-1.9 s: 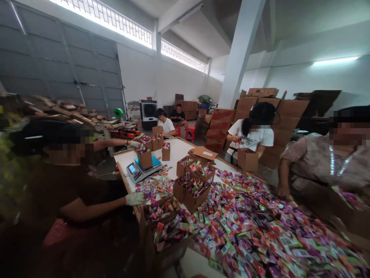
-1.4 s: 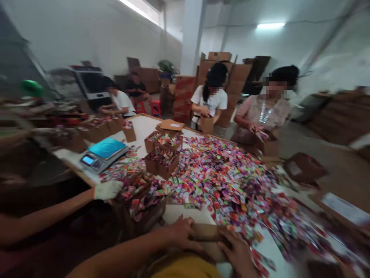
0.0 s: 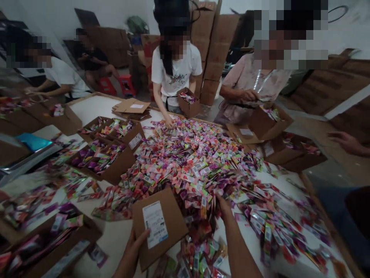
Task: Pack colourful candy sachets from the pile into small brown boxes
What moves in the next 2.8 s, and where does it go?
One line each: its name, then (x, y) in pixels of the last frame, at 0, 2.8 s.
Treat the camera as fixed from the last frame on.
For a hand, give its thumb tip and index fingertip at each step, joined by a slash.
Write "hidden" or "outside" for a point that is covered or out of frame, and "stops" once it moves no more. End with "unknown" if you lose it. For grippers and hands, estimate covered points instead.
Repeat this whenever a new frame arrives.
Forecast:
small brown cardboard box: (159, 226) outside
left hand: (147, 229)/(141, 220) (114, 266)/(123, 242)

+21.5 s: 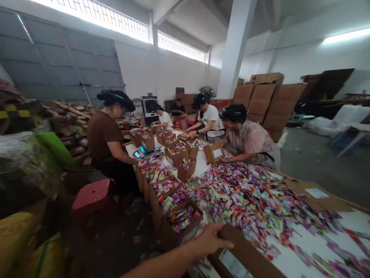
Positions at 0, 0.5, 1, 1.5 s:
small brown cardboard box: (242, 259) (226, 271) outside outside
left hand: (237, 251)/(233, 238) (209, 230)/(203, 224) (220, 244)/(215, 233) (225, 270)/(219, 259)

